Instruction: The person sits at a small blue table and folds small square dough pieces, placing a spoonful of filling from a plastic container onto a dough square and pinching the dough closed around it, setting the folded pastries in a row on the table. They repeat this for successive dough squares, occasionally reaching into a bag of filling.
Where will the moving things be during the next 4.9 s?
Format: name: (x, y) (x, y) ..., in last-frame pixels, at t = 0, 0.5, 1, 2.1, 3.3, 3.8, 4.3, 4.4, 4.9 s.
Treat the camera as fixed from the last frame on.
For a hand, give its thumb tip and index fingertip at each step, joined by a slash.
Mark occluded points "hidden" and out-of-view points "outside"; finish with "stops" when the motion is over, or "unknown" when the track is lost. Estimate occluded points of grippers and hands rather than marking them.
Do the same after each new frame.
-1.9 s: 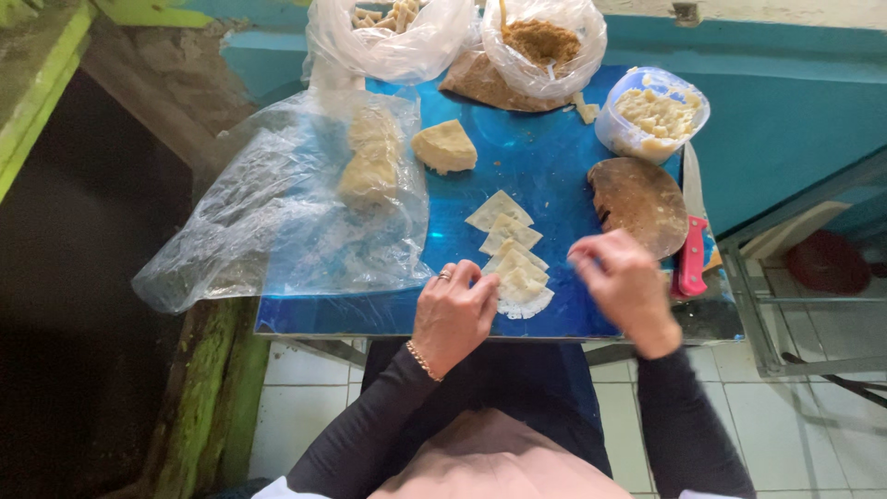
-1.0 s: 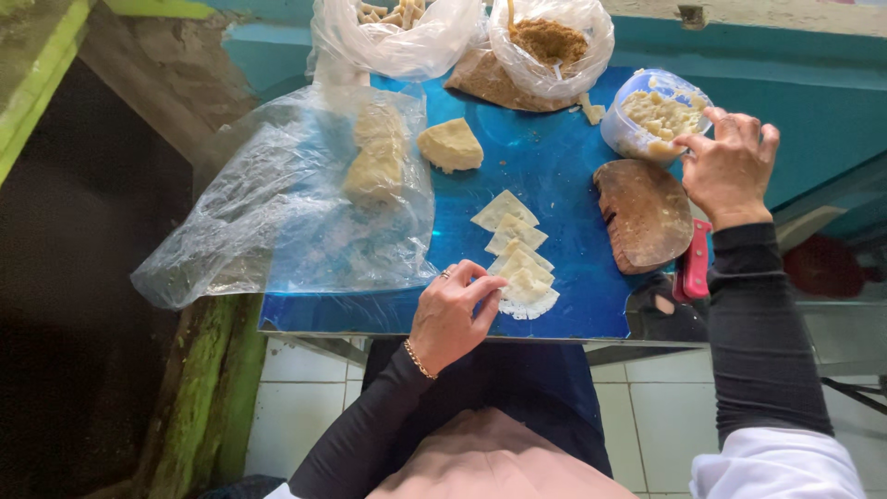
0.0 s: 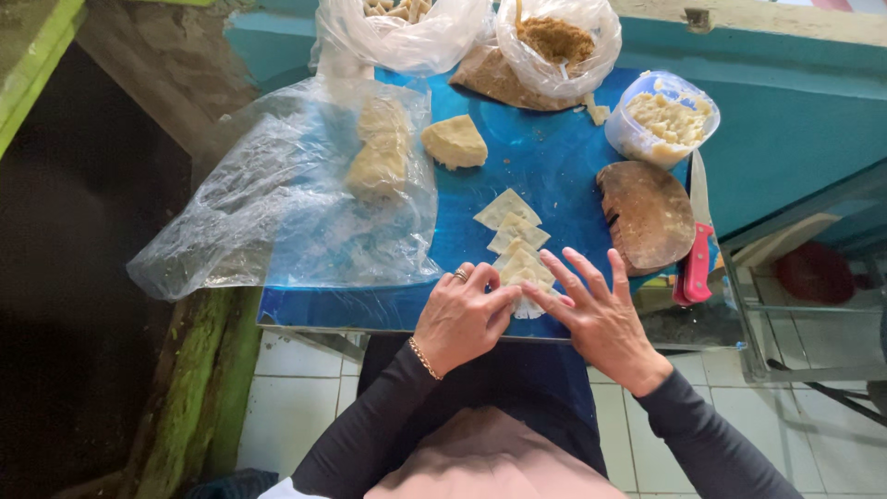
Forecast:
small white plastic spoon: hidden hidden (567, 68) (573, 59) (582, 55) (582, 195) (548, 294) stops
left hand: (509, 307)/(515, 292) (512, 309)/(515, 297) (513, 308)/(510, 301) (514, 312)/(512, 306) (511, 309)/(509, 301) (490, 280)/(495, 269) (511, 291)/(514, 272) (510, 296)/(513, 276) (496, 301)/(498, 288)
right hand: (567, 301)/(524, 282) (612, 154)/(612, 141) (573, 40)/(578, 35) (581, 44)/(579, 51) (610, 58)/(602, 64) (624, 200)/(606, 198) (583, 290)/(571, 286) (585, 294)/(573, 286) (592, 298)/(575, 284)

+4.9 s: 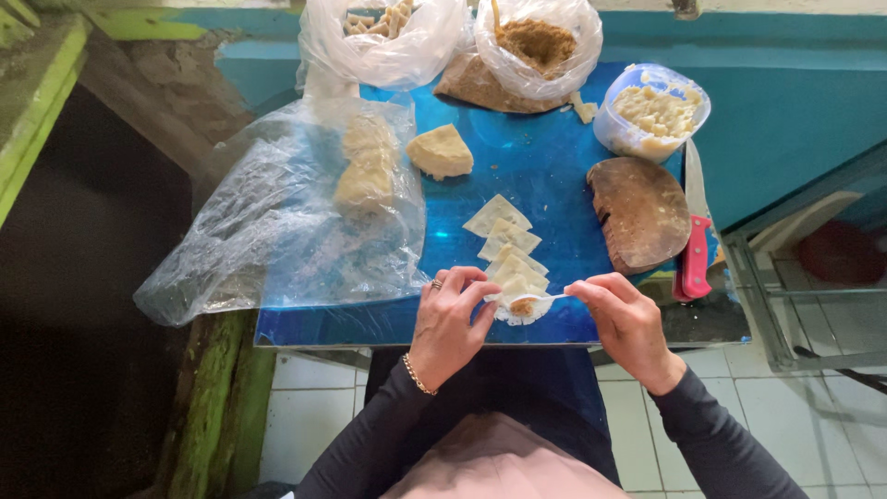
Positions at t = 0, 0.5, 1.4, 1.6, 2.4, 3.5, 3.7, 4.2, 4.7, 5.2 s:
small white plastic spoon: (541, 298) (547, 296) (546, 112) (546, 74) stops
left hand: (494, 307)/(495, 294) (497, 316)/(489, 311) (506, 318)/(499, 317) (509, 315)/(503, 314) (512, 315)/(515, 304) (510, 305)/(505, 299) stops
right hand: (591, 297)/(572, 285) (601, 293)/(581, 283) (573, 157)/(572, 154) (559, 297)/(564, 286) (539, 313)/(542, 294) (524, 312)/(521, 300) (519, 304)/(522, 296) (521, 300)/(524, 289) (524, 300)/(527, 291) (524, 292)/(527, 283)

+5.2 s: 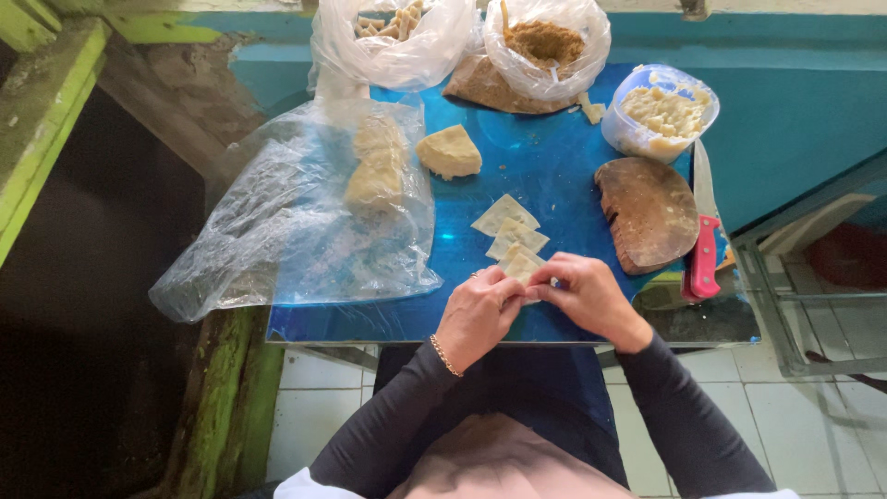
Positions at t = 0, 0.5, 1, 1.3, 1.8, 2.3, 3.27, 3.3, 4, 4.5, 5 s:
left hand: (522, 299)/(519, 295) (521, 291)/(517, 291) (523, 287)/(518, 287) (520, 279)/(518, 282) (515, 284)/(512, 283) (523, 313)/(521, 301) (522, 280)/(520, 271) (522, 280)/(519, 272) unknown
right hand: (532, 291)/(534, 283) (536, 294)/(537, 287) (539, 286)/(544, 277) (535, 294)/(533, 285) (535, 287)/(534, 277) (536, 280)/(531, 268) (536, 276)/(532, 265) (536, 280)/(533, 265) (583, 284)/(584, 277) (583, 250)/(578, 243) (565, 31)/(562, 28)

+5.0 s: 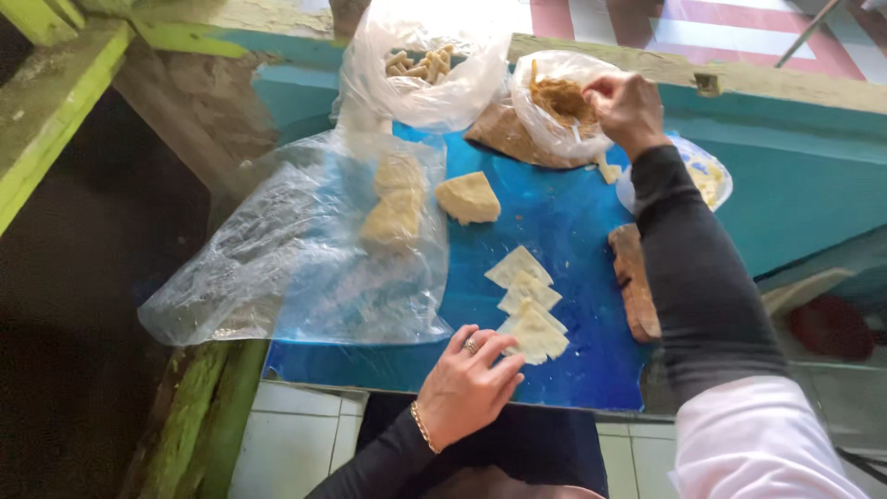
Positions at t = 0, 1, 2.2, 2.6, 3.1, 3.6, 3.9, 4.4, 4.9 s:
small white plastic spoon: hidden (597, 117) (596, 119) (598, 120) (583, 202) (554, 335) (553, 336) (552, 336) (560, 341)
left hand: (516, 379)/(516, 363) (523, 383)/(518, 369) (521, 381)/(517, 368) (521, 377)/(515, 366) (503, 349)/(506, 339) (514, 341)/(520, 311) (509, 345)/(517, 316) (510, 344)/(518, 327) (501, 351)/(495, 344)
right hand: (586, 91)/(583, 87) (604, 129)/(607, 124) (616, 121)/(612, 123) (619, 121)/(616, 125) (630, 220)/(613, 218) (592, 338)/(581, 330) (593, 337)/(579, 325) (606, 352)/(581, 330) (610, 347)/(593, 332)

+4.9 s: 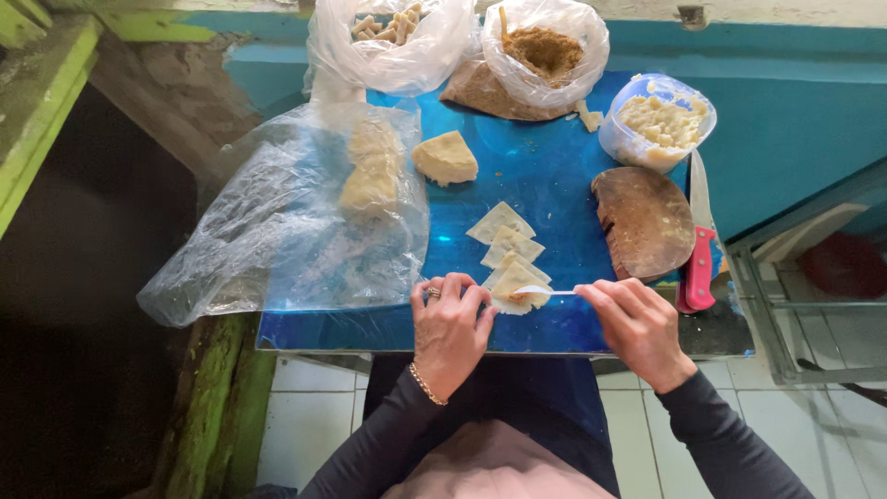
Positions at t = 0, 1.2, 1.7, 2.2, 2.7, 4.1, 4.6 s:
left hand: (494, 309)/(487, 303) (517, 305)/(516, 289) (513, 314)/(513, 305) (512, 312)/(513, 304) (517, 287)/(513, 284) (513, 279)/(510, 277) (505, 288)/(508, 275)
right hand: (601, 296)/(582, 282) (559, 283)/(564, 277) (537, 301)/(546, 287) (529, 315)/(532, 294) (529, 290)/(531, 282) (529, 281)/(530, 274) (526, 282)/(527, 276)

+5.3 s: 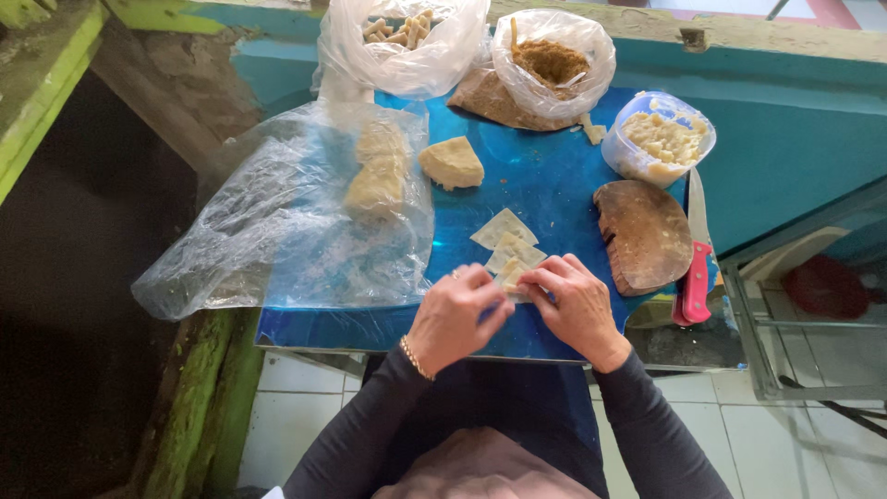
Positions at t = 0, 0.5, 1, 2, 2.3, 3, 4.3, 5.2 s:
small white plastic spoon: hidden hidden hidden hidden hidden (582, 73) (577, 81) (581, 104)
thin pale dough square: (514, 281) (522, 286) (520, 273) (489, 198) hidden hidden hidden hidden
left hand: (505, 306)/(495, 303) (514, 280)/(508, 280) (512, 271)/(509, 268) (470, 189)/(465, 191) (431, 9)/outside (507, 329)/(512, 309) (495, 314)/(491, 300) (492, 314)/(489, 299)
right hand: (523, 288)/(526, 282) (534, 289)/(531, 278) (533, 282)/(525, 271) (566, 286)/(564, 268) (578, 308)/(580, 288) (577, 80)/(580, 61) (590, 65)/(592, 70) (611, 108)/(600, 111)

